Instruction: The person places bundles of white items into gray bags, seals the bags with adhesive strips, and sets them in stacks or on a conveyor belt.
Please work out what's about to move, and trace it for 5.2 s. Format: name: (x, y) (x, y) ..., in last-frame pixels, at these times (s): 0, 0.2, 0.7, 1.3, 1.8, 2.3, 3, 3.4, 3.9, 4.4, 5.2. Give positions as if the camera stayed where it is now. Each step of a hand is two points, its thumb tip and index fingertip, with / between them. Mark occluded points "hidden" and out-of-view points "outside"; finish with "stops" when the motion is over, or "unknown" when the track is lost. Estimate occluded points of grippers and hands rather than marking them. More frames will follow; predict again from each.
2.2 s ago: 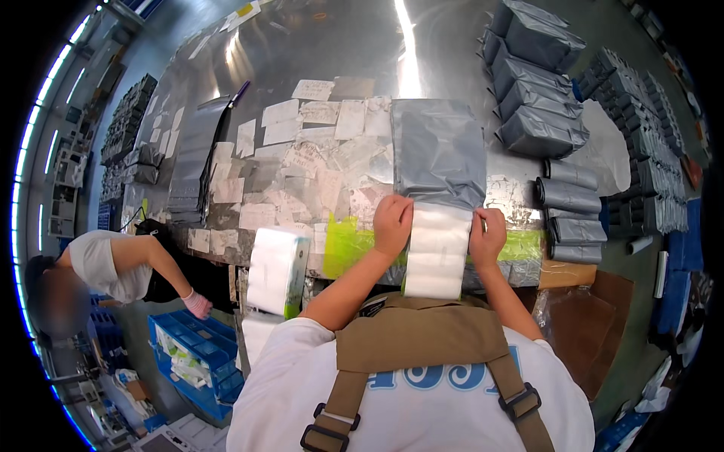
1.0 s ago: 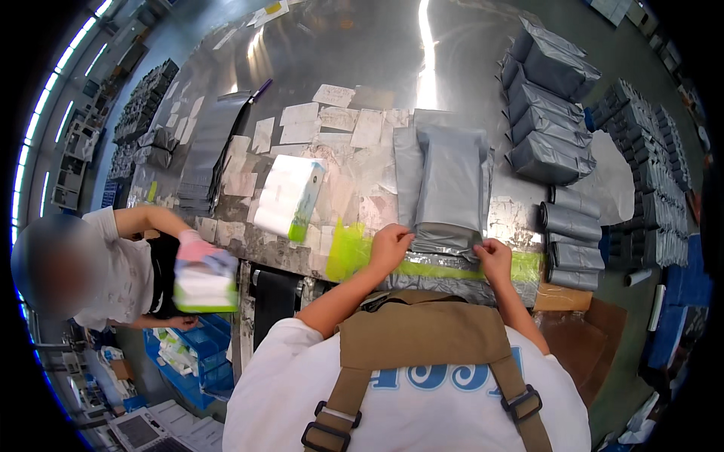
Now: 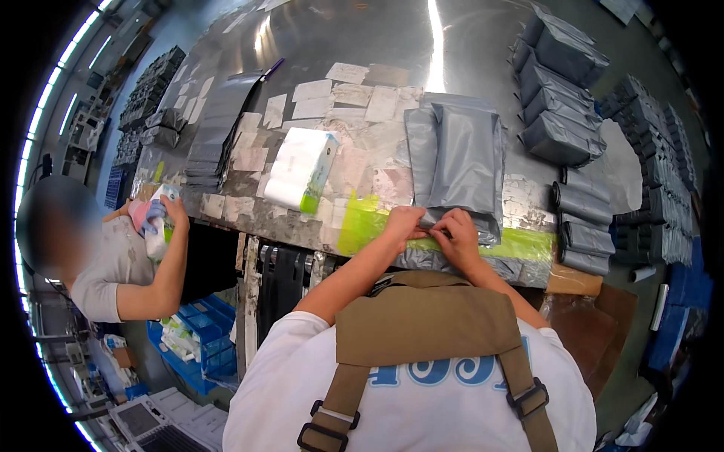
gray mailer bag: (465, 166) (462, 167) (465, 164) (463, 152) (460, 152) (500, 123) (577, 79) stops
white tissue pack: (301, 169) (301, 169) (301, 169) (301, 169) (301, 169) (301, 169) (308, 175) (352, 164) (416, 166) (430, 181) (476, 237)
gray mailer bag: hidden hidden hidden hidden hidden hidden (447, 117) (447, 117) (447, 117) (447, 117) (454, 149)
left hand: (423, 207)/(423, 215) (419, 209)/(420, 219) (414, 217)/(436, 208) (421, 176)/(420, 180) (426, 165)/(421, 165) (474, 125)/(470, 101) (281, 179)/(279, 186) (349, 184)/(328, 175) (408, 194)/(368, 160) (414, 168)/(383, 134) (426, 206)/(431, 199)
right hand: (435, 231)/(440, 228) (481, 252)/(485, 252) (520, 253)/(510, 241) (500, 193)/(494, 195) (489, 180)/(495, 176) (516, 125)/(516, 122) (570, 76)/(572, 53) (367, 172)/(377, 143) (441, 174)/(450, 136) (455, 191)/(464, 155) (496, 248)/(509, 228)

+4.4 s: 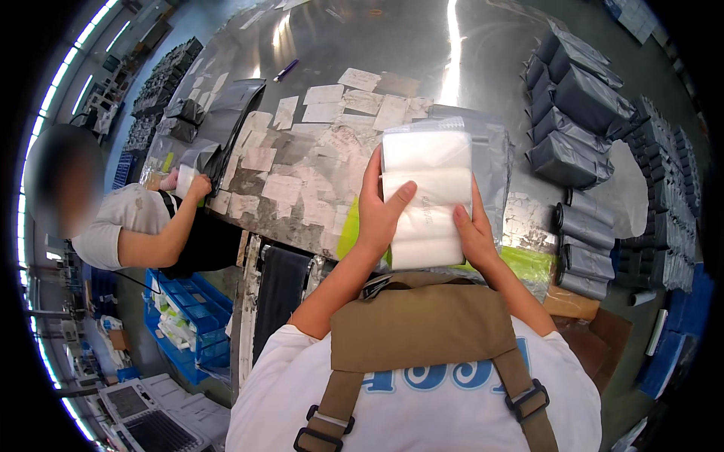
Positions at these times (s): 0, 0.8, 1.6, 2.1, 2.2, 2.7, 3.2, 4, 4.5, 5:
white tissue pack: (428, 197) (474, 253) (451, 252) (448, 258) (448, 256) (462, 246) (456, 244) (451, 242) stops
gray mailer bag: (488, 164) (457, 165) (461, 161) (456, 172) (458, 168) (477, 163) (476, 158) (462, 155) (451, 155) (456, 163)
left hand: (413, 182)/(385, 145) (427, 218)/(433, 211) (431, 199)/(432, 195) (423, 221)/(426, 215) (426, 216)/(429, 209) (443, 275)/(430, 249) (432, 247)/(426, 224) (432, 199)/(427, 196) (430, 197)/(426, 195) (422, 214)/(424, 196)
right hand: (454, 207)/(467, 171) (493, 265)/(508, 246) (489, 214)/(490, 207) (491, 225)/(491, 219) (492, 224)/(492, 219) (498, 221)/(497, 217) (496, 219)/(496, 211) (489, 207)/(489, 200) (488, 203)/(486, 197) (484, 217)/(486, 213)

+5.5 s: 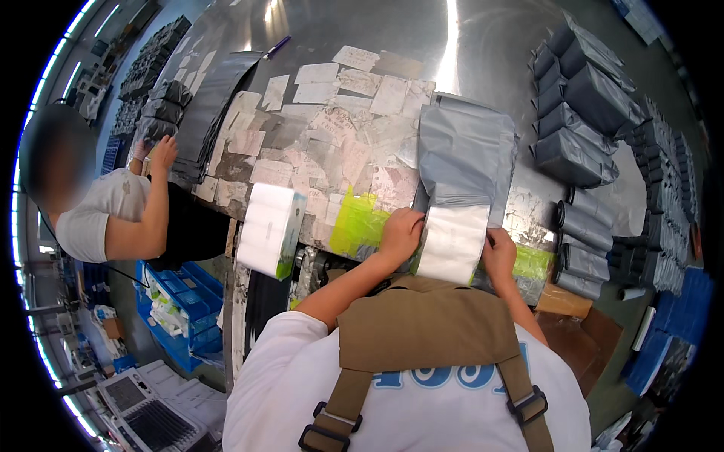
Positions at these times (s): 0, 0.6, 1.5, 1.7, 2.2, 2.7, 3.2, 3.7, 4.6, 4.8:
gray mailer bag: (465, 156) (464, 164) (454, 161) (453, 160) (450, 167) (451, 163) (453, 149) (448, 156) stops
left hand: (419, 223)/(421, 217) (413, 230)/(411, 229) (426, 216)/(415, 215) (413, 207)/(411, 213) (403, 203)/(406, 206) (403, 213)/(425, 205) (410, 181)/(405, 188) (418, 176)/(414, 188) (423, 177)/(426, 159) (427, 179)/(428, 169)
right hand: (484, 237)/(486, 232) (482, 238)/(485, 232) (455, 231)/(456, 221) (435, 226)/(436, 219) (482, 266)/(484, 263) (512, 254)/(502, 243) (503, 190)/(497, 198) (478, 183)/(479, 193) (477, 168)/(480, 161) (476, 168)/(480, 161)

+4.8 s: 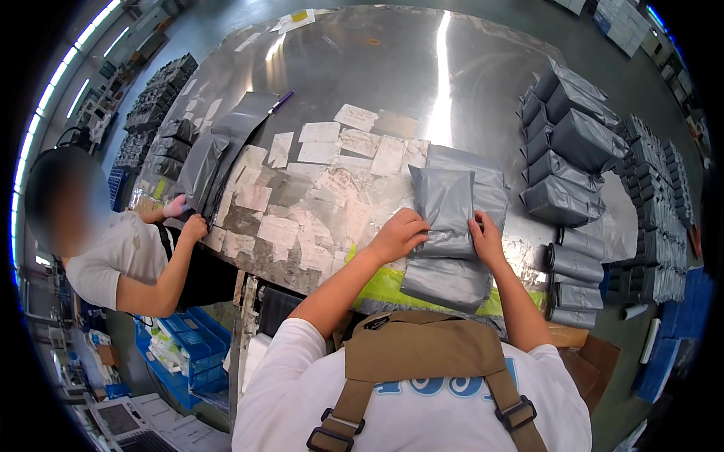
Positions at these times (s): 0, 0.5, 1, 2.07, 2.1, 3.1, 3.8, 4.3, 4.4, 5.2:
gray mailer bag: (443, 211) (444, 208) (467, 199) (590, 167) stops
white tissue pack: hidden (277, 311) (277, 311) (342, 241) (349, 239) (498, 273) (445, 303) (449, 296) (451, 301) (450, 287)
gray mailer bag: (450, 273) (450, 273) (450, 273) (450, 273) (450, 273) (462, 215) (464, 205) (466, 203) (460, 217) (460, 208)
left hand: (425, 236)/(426, 227) (421, 223)/(416, 224) (439, 204)/(431, 181) (326, 229)/(326, 229) (330, 231)/(330, 228) (440, 259)/(448, 248) (428, 249)/(431, 244) (426, 247)/(425, 243) (424, 260)/(424, 258) (420, 261)/(420, 261)
right hand: (470, 221)/(474, 213) (468, 223)/(472, 215) (505, 214)/(485, 206) (402, 238)/(406, 211) (393, 240)/(398, 213) (504, 292)/(526, 275) (475, 308)/(483, 290) (487, 263)/(490, 260) (487, 270)/(490, 267) (482, 267)/(486, 256)

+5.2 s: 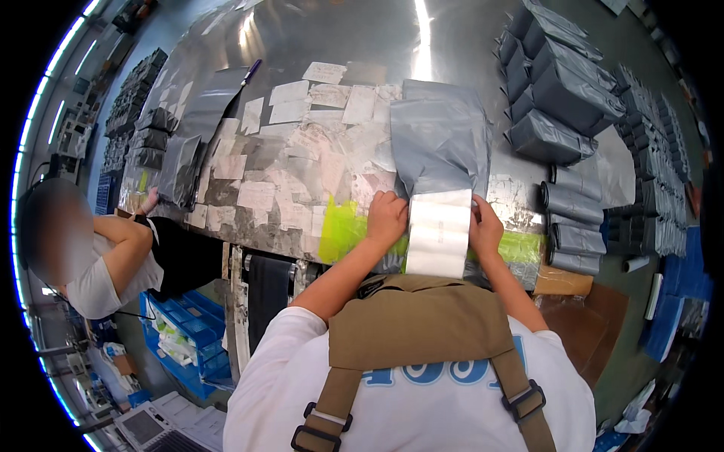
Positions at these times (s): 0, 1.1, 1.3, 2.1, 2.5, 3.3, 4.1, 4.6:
gray mailer bag: (440, 148) (440, 161) (443, 148) (434, 167) (433, 175) (441, 161) (433, 150) (432, 143)
left hand: (404, 209)/(404, 208) (410, 220)/(393, 219) (413, 217)/(398, 212) (399, 210)/(400, 215) (396, 210)/(396, 216) (389, 214)/(404, 208) (397, 165)/(394, 168) (390, 165)/(390, 150)
right hand: (472, 210)/(474, 199) (481, 224)/(487, 212) (431, 232)/(429, 219) (407, 234)/(407, 224) (424, 250)/(427, 246) (475, 235)/(470, 233) (464, 175)/(469, 170) (444, 182)/(449, 165)

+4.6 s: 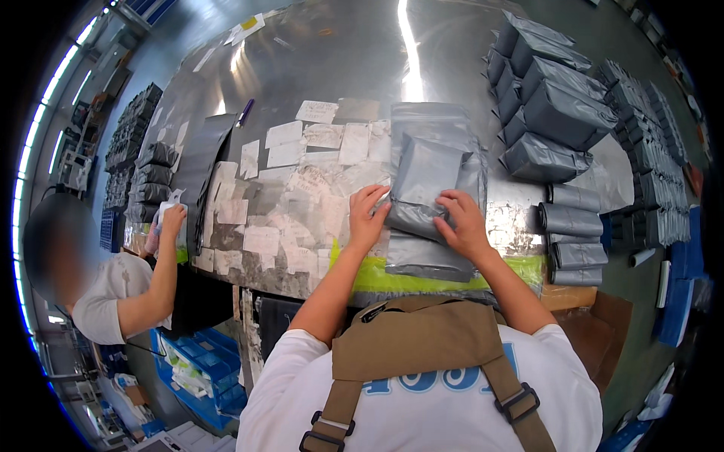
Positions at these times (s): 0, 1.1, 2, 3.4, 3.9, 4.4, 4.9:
gray mailer bag: (427, 186) (467, 190) (646, 202) (566, 118) stops
white tissue pack: hidden hidden hidden (266, 259) (277, 222) (351, 208) (500, 233)
left hand: (388, 205)/(387, 191) (379, 182)/(381, 174) (394, 228)/(396, 215) (389, 251)/(389, 247) (270, 241)/(258, 243) (349, 245)/(336, 230) (432, 238)/(437, 224)
right hand: (442, 218)/(445, 202) (442, 188)/(461, 182) (574, 199)/(595, 154) (574, 126)/(564, 125) (506, 170)/(508, 158) (376, 217)/(381, 180) (512, 257)/(524, 236)

